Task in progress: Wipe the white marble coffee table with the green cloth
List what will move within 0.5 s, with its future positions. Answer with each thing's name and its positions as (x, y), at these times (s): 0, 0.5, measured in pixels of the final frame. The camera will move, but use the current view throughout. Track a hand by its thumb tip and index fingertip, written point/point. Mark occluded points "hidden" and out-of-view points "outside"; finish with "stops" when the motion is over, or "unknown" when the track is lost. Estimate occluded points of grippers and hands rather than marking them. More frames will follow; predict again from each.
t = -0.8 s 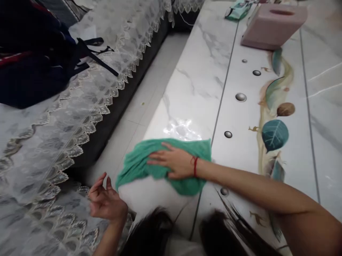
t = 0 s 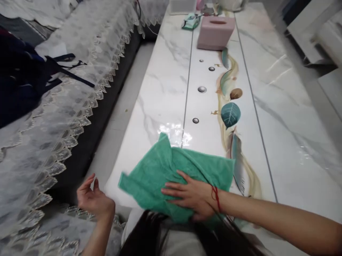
green cloth: (175, 181) (200, 94)
right hand: (188, 216)/(169, 203) (196, 96)/(194, 86)

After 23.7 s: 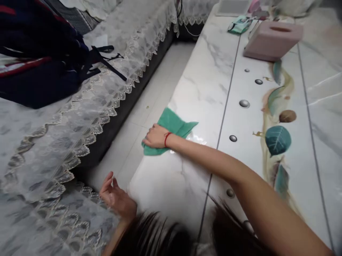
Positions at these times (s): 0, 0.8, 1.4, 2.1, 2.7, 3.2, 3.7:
green cloth: (167, 132) (171, 174) (179, 135) (232, 110) (281, 88) (198, 103) outside
left hand: (113, 187)/(111, 183) (35, 238)/(34, 222) (122, 172)/(120, 167) unknown
right hand: (142, 142)/(150, 143) (189, 138)/(180, 140) (167, 132)/(162, 120) unknown

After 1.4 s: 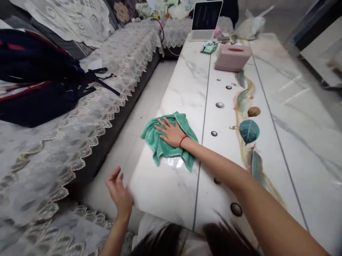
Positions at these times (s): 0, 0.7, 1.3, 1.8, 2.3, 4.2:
green cloth: (170, 137) (212, 111) (246, 91) (184, 108) (328, 179) (252, 175)

